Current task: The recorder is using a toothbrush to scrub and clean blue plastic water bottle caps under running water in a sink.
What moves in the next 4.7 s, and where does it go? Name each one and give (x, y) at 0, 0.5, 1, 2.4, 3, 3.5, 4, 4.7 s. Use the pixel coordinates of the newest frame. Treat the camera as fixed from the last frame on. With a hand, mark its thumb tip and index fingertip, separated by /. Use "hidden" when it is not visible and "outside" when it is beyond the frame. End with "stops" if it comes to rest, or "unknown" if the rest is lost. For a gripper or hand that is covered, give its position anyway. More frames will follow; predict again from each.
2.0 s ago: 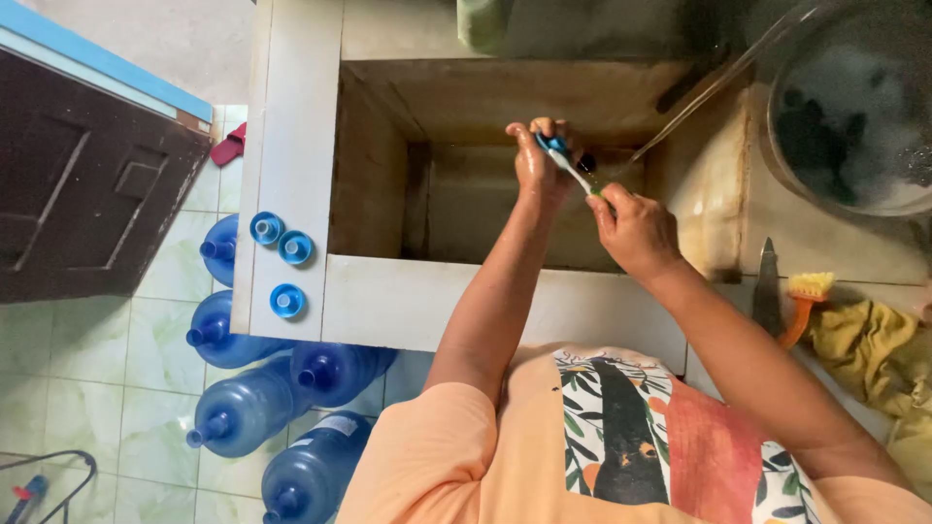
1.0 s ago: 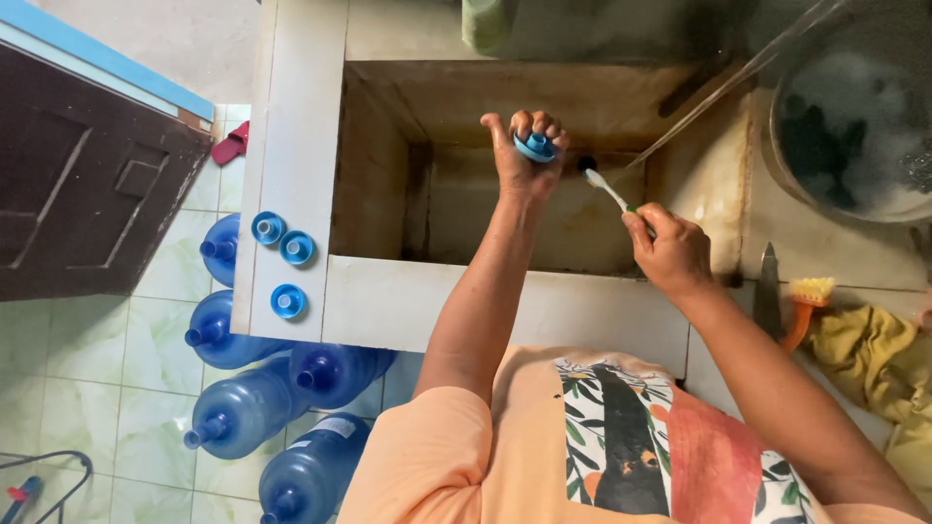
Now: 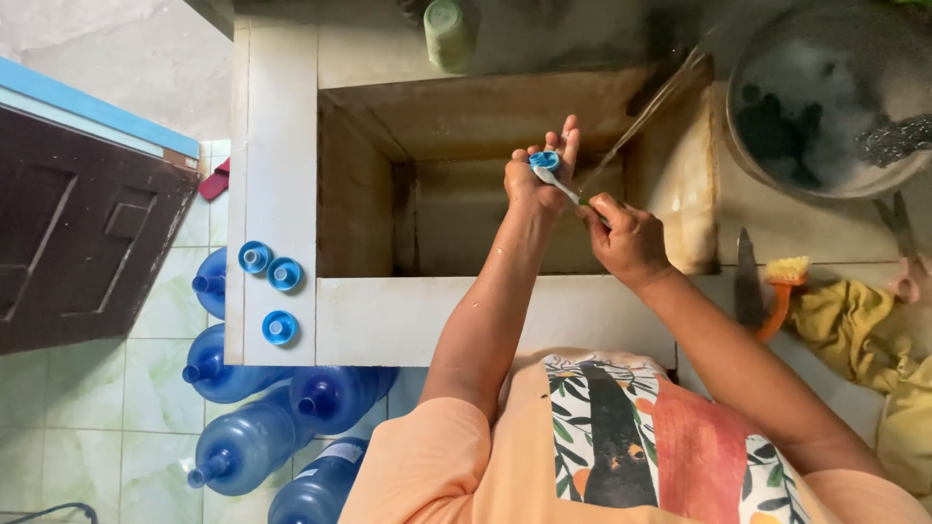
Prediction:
blue plastic bottle cap: (545, 162) (602, 220) (548, 190) (535, 169) (531, 167) (549, 167) (553, 166) (537, 171)
white and green toothbrush: (571, 195) (775, 148) (622, 204) (580, 200) (577, 203) (574, 198) (578, 192) (589, 212)
left hand: (525, 147)/(534, 148) (589, 186)/(602, 202) (498, 155)/(538, 173) (502, 130)/(528, 148) (490, 145)/(527, 147) (502, 138)/(550, 145) (507, 134)/(553, 142) (483, 139)/(530, 155)
right hand: (582, 209)/(593, 209) (785, 155)/(784, 165) (637, 221)/(629, 225) (590, 213)/(597, 218) (589, 213)/(595, 216) (588, 209)/(596, 211) (595, 208)/(603, 211) (600, 224)/(608, 223)

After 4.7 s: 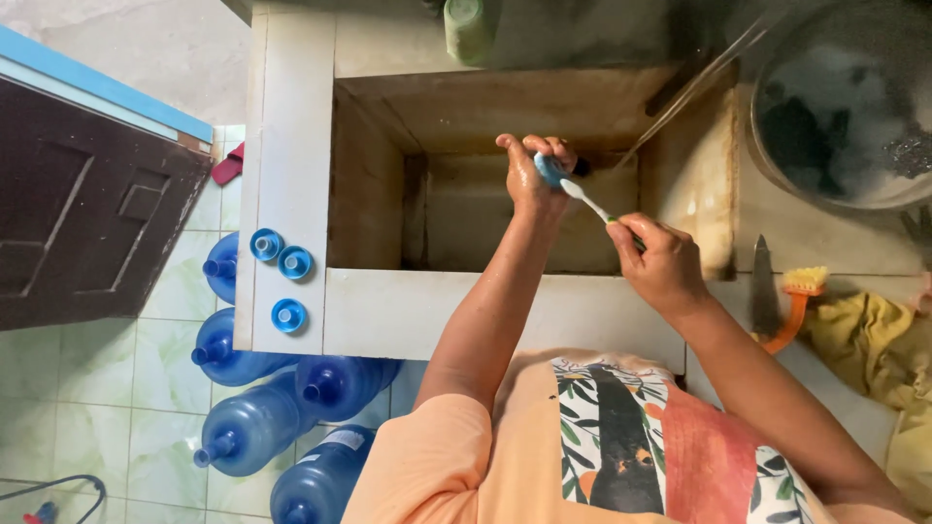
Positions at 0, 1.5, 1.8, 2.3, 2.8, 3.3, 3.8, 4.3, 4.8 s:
blue plastic bottle cap: (549, 170) (554, 170) (559, 159) (559, 155) (572, 165) (566, 162) (566, 166) (571, 162) (578, 164)
white and green toothbrush: (600, 213) (608, 193) (592, 186) (605, 182) (611, 194) (607, 194) (599, 201) (596, 195) (594, 177)
left hand: (495, 136)/(543, 154) (509, 148)/(541, 161) (521, 133)/(560, 139) (513, 139)/(553, 136) (535, 140)/(569, 143) (526, 133)/(573, 136) (514, 140)/(582, 132) (520, 134)/(589, 130) (525, 133)/(593, 132)
right hand: (611, 225)/(620, 225) (612, 208)/(620, 217) (603, 204)/(610, 211) (606, 193)/(613, 205) (623, 199)/(631, 208) (618, 203)/(628, 212) (612, 204)/(622, 211) (616, 204)/(628, 212) (608, 199)/(620, 206)

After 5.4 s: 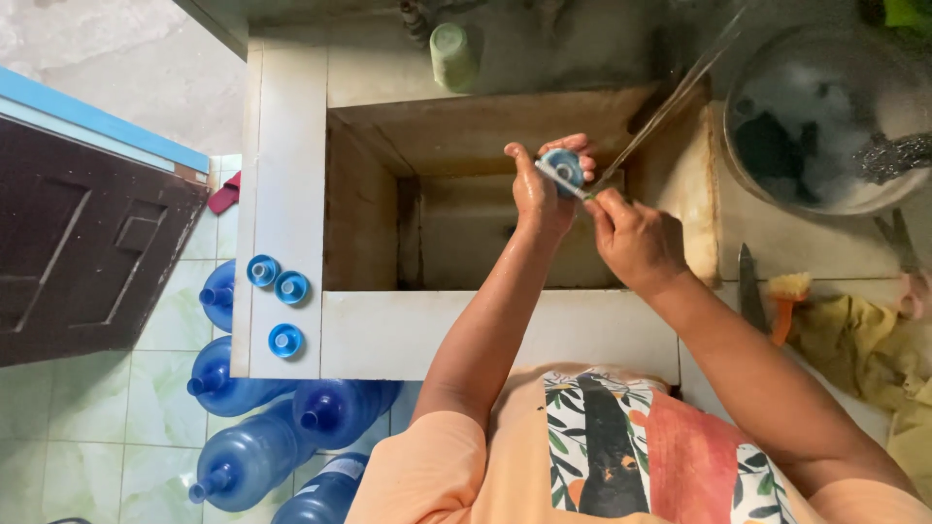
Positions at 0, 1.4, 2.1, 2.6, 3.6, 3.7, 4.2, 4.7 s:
blue plastic bottle cap: (562, 172) (522, 173) (549, 196) (546, 192) (544, 183) (559, 191) (567, 173) (545, 174)
white and green toothbrush: (575, 191) (580, 223) (567, 191) (584, 205) (592, 217) (575, 202) (581, 204) (579, 211)
left hand: (505, 143)/(576, 140) (475, 130)/(511, 156) (527, 136)/(549, 173) (530, 131)/(543, 175) (511, 139)/(542, 168) (529, 145)/(544, 183) (536, 136)/(553, 145) (518, 149)/(534, 148)
right hand: (593, 205)/(608, 213) (596, 233)/(606, 237) (581, 202)/(591, 208) (596, 216)/(608, 224) (601, 225)/(611, 231) (587, 210)/(600, 218) (592, 216)/(601, 224) (591, 216)/(602, 227)

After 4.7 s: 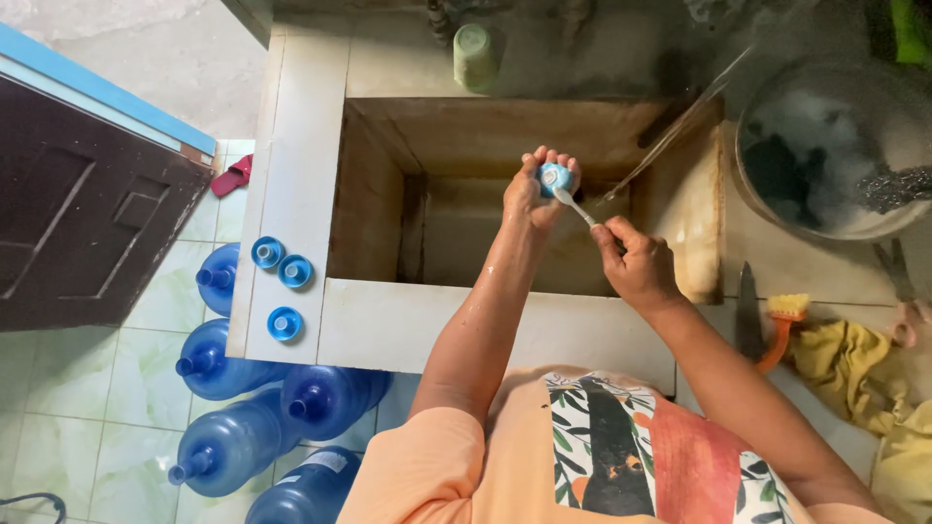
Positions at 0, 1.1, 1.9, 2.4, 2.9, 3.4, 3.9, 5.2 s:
blue plastic bottle cap: (552, 179) (545, 181) (564, 190) (570, 193) (570, 199) (557, 197) (554, 175) (579, 181)
white and green toothbrush: (587, 217) (587, 219) (577, 200) (585, 193) (587, 201) (589, 204) (585, 212) (592, 187)
left hand: (527, 152)/(544, 152) (503, 158)/(544, 158) (519, 154)/(557, 180) (526, 150)/(569, 177) (531, 146)/(573, 162) (525, 146)/(555, 172) (508, 144)/(554, 149) (533, 143)/(597, 144)
right hand: (599, 223)/(609, 234) (598, 236)/(608, 244) (588, 213)/(599, 224) (596, 212)/(606, 226) (598, 215)/(607, 226) (597, 219)/(609, 230) (597, 220)/(607, 230) (603, 203)/(621, 210)

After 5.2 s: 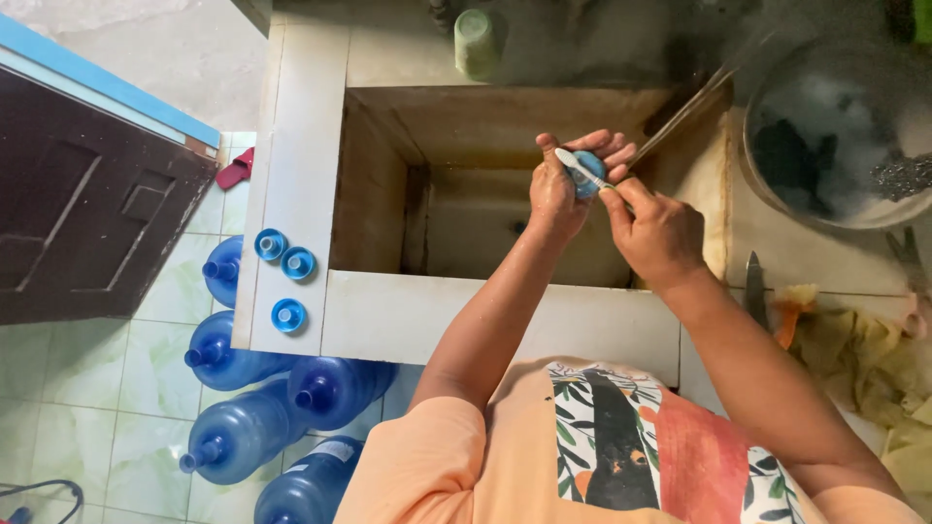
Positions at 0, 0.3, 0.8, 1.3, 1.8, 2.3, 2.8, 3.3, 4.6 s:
blue plastic bottle cap: (584, 173) (544, 164) (540, 178) (555, 184) (563, 178) (609, 185) (626, 184) hidden (620, 181)
white and green toothbrush: (597, 179) (600, 217) (588, 225) (598, 203) (598, 210) (693, 211) (813, 157) stops
left hand: (537, 135)/(602, 136) (503, 130)/(542, 138) (509, 124)/(539, 161) (532, 121)/(561, 168) (539, 118)/(567, 163) (612, 135)/(616, 170) (626, 160)/(623, 159) (579, 113)/(564, 100) (619, 175)/(631, 156)
right hand: (608, 195)/(627, 203) (609, 225)/(622, 231) (597, 231)/(606, 235) (603, 218)/(613, 229) (605, 217)/(616, 225) (687, 238)/(688, 242) (743, 235)/(733, 224) (602, 124)/(594, 114) (643, 161)/(631, 156)

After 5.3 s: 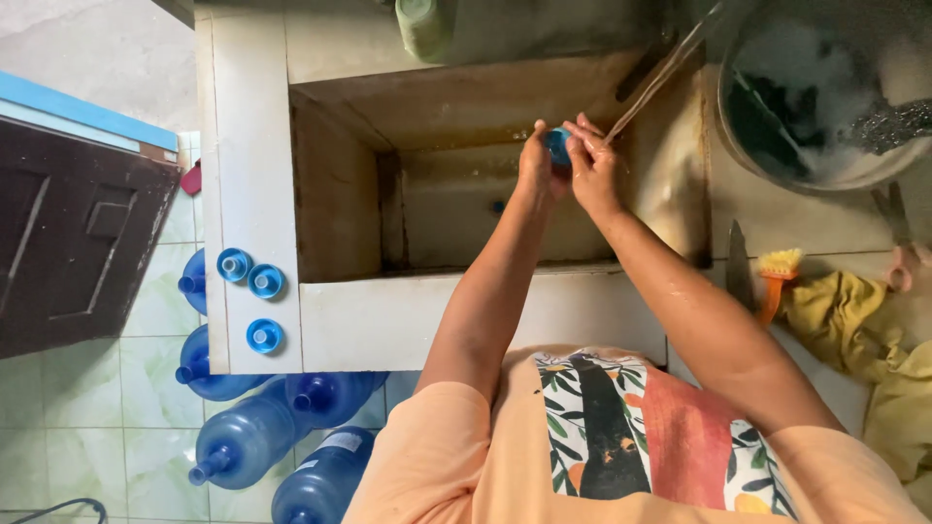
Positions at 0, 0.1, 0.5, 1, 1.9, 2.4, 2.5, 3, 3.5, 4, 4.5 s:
blue plastic bottle cap: (559, 146) (565, 144) (577, 155) (563, 174) (562, 171) (579, 160) (582, 156) (570, 150) (569, 144) (578, 122) (580, 168)
left hand: (543, 122)/(563, 133) (550, 118)/(566, 129) (540, 127)/(584, 137) (559, 178)/(552, 164) (556, 172)/(552, 161) (558, 137)/(586, 139) (556, 131)/(594, 129) (538, 138)/(572, 131) (550, 136)/(558, 116) (532, 116)/(558, 120) (569, 159)/(574, 150)
right hand: (569, 139)/(569, 121) (590, 121)/(578, 114) (573, 148)/(573, 138) (576, 167)/(572, 167) (565, 167)/(569, 157) (593, 181)/(583, 180) (599, 175)/(590, 168) (590, 164)/(579, 170) (569, 122)/(571, 112) (576, 118)/(575, 104) (598, 135)/(588, 144)

